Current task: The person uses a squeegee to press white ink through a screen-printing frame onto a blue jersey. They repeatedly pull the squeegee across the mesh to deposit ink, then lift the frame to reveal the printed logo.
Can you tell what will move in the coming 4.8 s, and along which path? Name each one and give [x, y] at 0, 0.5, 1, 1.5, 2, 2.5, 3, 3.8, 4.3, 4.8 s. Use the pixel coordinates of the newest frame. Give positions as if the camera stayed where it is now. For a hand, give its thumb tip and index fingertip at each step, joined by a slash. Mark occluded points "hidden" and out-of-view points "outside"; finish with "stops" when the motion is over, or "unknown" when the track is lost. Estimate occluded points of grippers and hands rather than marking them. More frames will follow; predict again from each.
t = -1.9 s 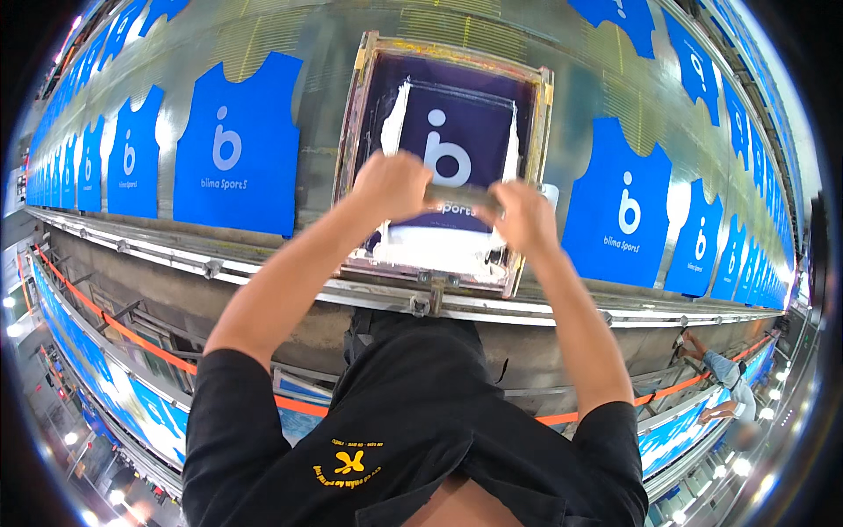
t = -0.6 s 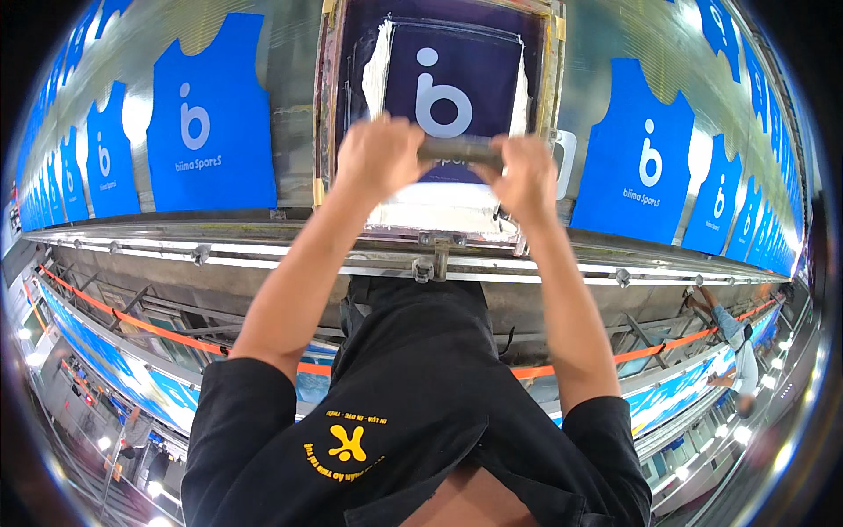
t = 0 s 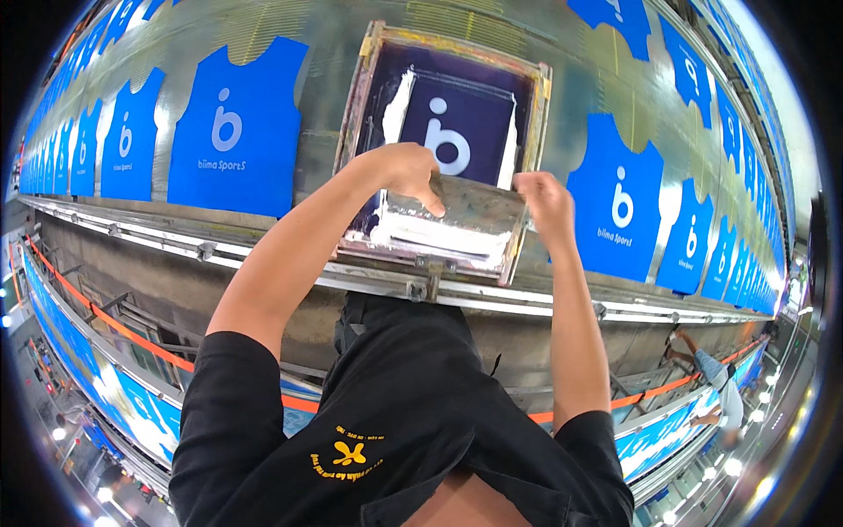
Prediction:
wooden squeegee: [454, 204] [476, 95] [503, 220] [445, 214] [444, 198] [460, 85] [434, 207] [459, 90] [429, 233] [453, 96]
screen-printing frame: [445, 155] [459, 157] [514, 145] [453, 132] [438, 164] [434, 157] stops
left hand: [436, 216]/[424, 187] [458, 101]/[456, 86] [479, 235]/[493, 208] [418, 229]/[428, 200] [414, 202]/[420, 189] [436, 89]/[425, 74] [403, 208]/[397, 202] [442, 100]/[427, 82] [411, 234]/[397, 222] [437, 110]/[420, 92]
right hand: [518, 181]/[521, 183] [556, 181]/[555, 186] [603, 156]/[602, 154] [547, 151]/[545, 151] [530, 187]/[535, 187] [529, 109]/[554, 101] [460, 221]/[473, 210] [485, 110]/[506, 101] [453, 244]/[468, 226] [473, 113]/[501, 96]

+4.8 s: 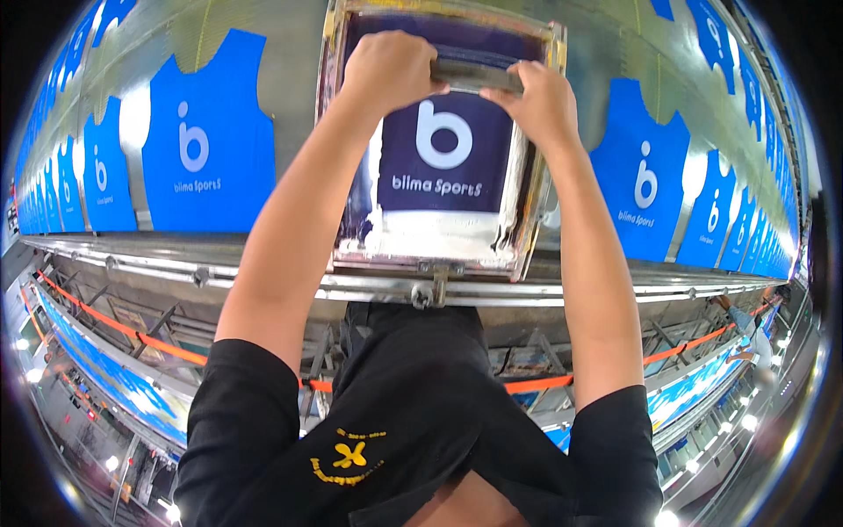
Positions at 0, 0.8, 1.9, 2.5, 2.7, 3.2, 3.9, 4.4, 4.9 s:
wooden squeegee: [458, 74] [446, 204] [504, 244] [416, 259] [397, 240] [427, 80] [396, 245] [418, 171] [410, 210]
screen-printing frame: [441, 138] [441, 138] [518, 158] [421, 154] [402, 149] [387, 172] stops
left hand: [442, 90]/[420, 71] [424, 226]/[401, 196] [461, 249]/[483, 227] [376, 267]/[395, 238] [369, 249]/[384, 223] [401, 92]/[394, 77] [365, 260]/[369, 232] [400, 191]/[377, 168] [390, 214]/[369, 203]
right hand: [482, 92]/[513, 71] [482, 191]/[491, 185] [622, 163]/[619, 160] [531, 164]/[529, 163] [518, 168]/[519, 169] [518, 136]/[544, 126] [432, 266]/[431, 245] [447, 189]/[466, 169] [432, 223]/[457, 203]

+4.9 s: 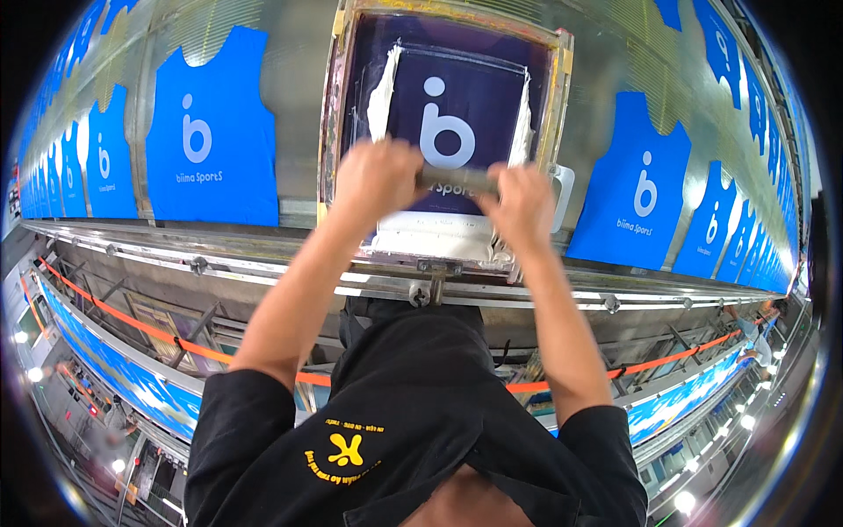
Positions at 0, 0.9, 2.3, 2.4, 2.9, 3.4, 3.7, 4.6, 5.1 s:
wooden squeegee: [448, 179] [430, 219] [485, 83] [478, 118] [459, 217] [436, 212] [470, 126] [462, 129] [452, 256]
screen-printing frame: [445, 138] [445, 138] [471, 133] [473, 129] [470, 119] [443, 103] [452, 113] stops
left hand: [427, 182]/[408, 170] [409, 221]/[394, 208] [456, 94]/[463, 76] [450, 131]/[458, 112] [420, 230]/[438, 201] [391, 225]/[409, 197] [429, 129]/[435, 114] [432, 132]/[420, 125] [413, 266]/[416, 235]
right hand: [468, 192]/[492, 175] [451, 226]/[470, 211] [580, 154]/[579, 154] [584, 145]/[583, 145] [593, 135]/[591, 132] [542, 131]/[541, 133] [559, 137]/[563, 137] [494, 149]/[504, 129] [482, 270]/[489, 253]

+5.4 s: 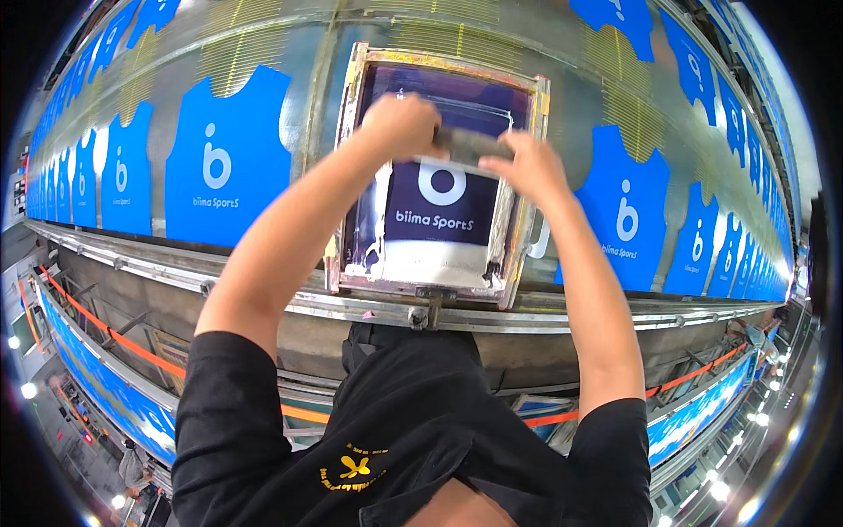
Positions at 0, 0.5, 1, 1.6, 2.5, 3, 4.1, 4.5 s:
wooden squeegee: [458, 144] [437, 242] [459, 97] [434, 239] [461, 163] [433, 280] [451, 95] [451, 78]
screen-printing frame: [441, 175] [441, 175] [441, 175] [441, 175] [457, 179] [449, 171] [433, 160] [433, 160]
left hand: [442, 161]/[423, 140] [417, 236]/[405, 226] [448, 117]/[422, 99] [416, 260]/[394, 230] [435, 178]/[439, 161] [393, 288]/[415, 264] [427, 100]/[428, 90] [433, 94]/[415, 82]
right hand: [483, 166]/[501, 148] [467, 249]/[477, 228] [480, 115]/[502, 103] [446, 252]/[468, 229] [563, 192]/[560, 193] [575, 182]/[575, 178] [530, 181]/[537, 181] [476, 99]/[492, 85]

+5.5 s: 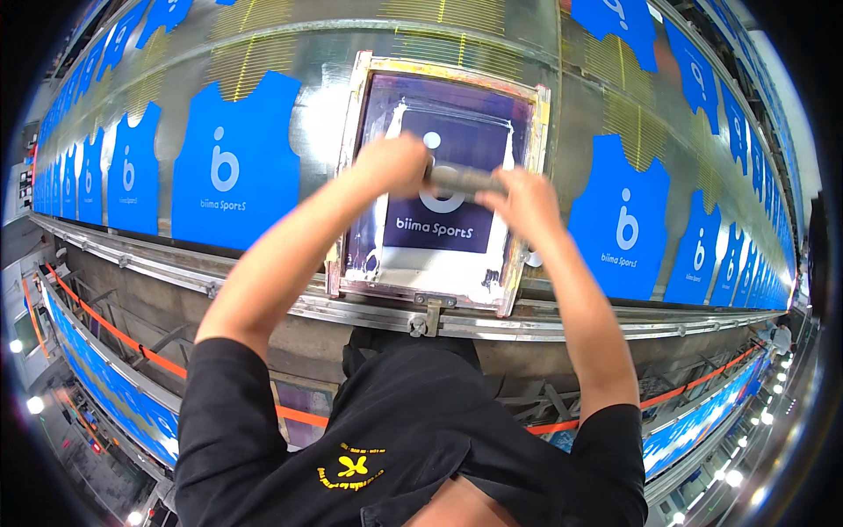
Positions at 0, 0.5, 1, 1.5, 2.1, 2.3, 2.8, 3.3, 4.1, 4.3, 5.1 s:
wooden squeegee: [454, 179] [439, 239] [462, 102] [442, 254] [456, 192] [465, 123] [434, 253] [328, 267] [193, 7] outside [263, 443]
screen-printing frame: [441, 184] [441, 184] [441, 184] [441, 184] [441, 184] [445, 183] [445, 186] [349, 157] [212, 66] [400, 172] [400, 172]
left hand: [431, 199]/[413, 179] [411, 233]/[407, 222] [440, 121]/[427, 105] [422, 265]/[403, 251] [440, 207]/[427, 182] [446, 134]/[437, 117] [401, 261]/[414, 241] [306, 275]/[311, 249] [174, 26]/[181, 17] outside [234, 435]/[229, 420]
right hand: [478, 200]/[497, 185] [469, 249]/[477, 230] [479, 125]/[505, 117] [458, 270]/[480, 256] [548, 206]/[549, 206] [552, 202]/[552, 203] [551, 194]/[548, 194] [483, 161]/[485, 162] [262, 42]/[281, 49] outside [292, 455]/[278, 448]

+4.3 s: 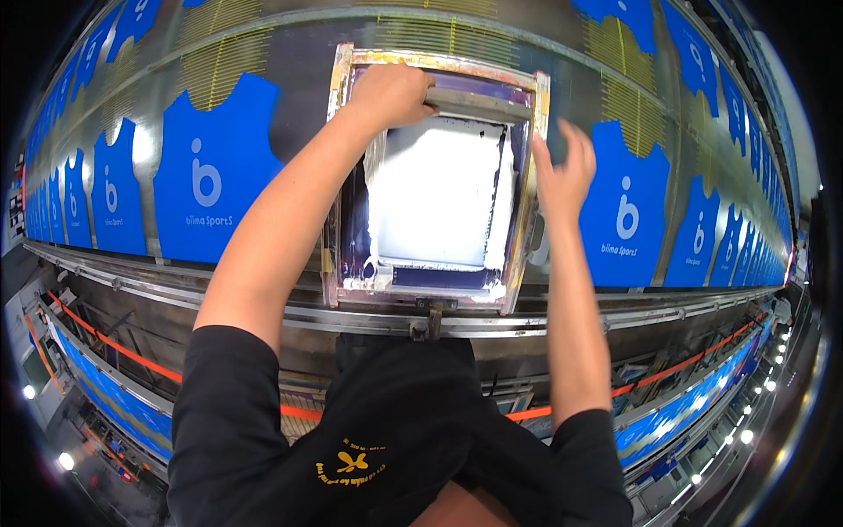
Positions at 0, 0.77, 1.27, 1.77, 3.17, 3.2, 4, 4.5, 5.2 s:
wooden squeegee: [456, 104] [505, 494] [409, 228] [439, 297] [343, 380] [319, 340] outside [588, 406] [657, 280]
screen-printing frame: [437, 178] [437, 178] [437, 178] [437, 178] [437, 178] [437, 178] outside [606, 359] [627, 295]
left hand: [433, 113]/[421, 96] [479, 499]/[489, 493] [389, 262]/[368, 228] [423, 299]/[409, 285] [336, 407]/[327, 371] [299, 355]/[291, 316] outside [571, 415]/[583, 402] [648, 287]/[650, 277]
right hand: [532, 140]/[560, 128] [515, 492]/[520, 492] [444, 261]/[468, 242] [460, 299]/[470, 285] [509, 399]/[511, 387] [496, 373]/[499, 362] outside [645, 355]/[642, 351] [662, 305]/[661, 303]

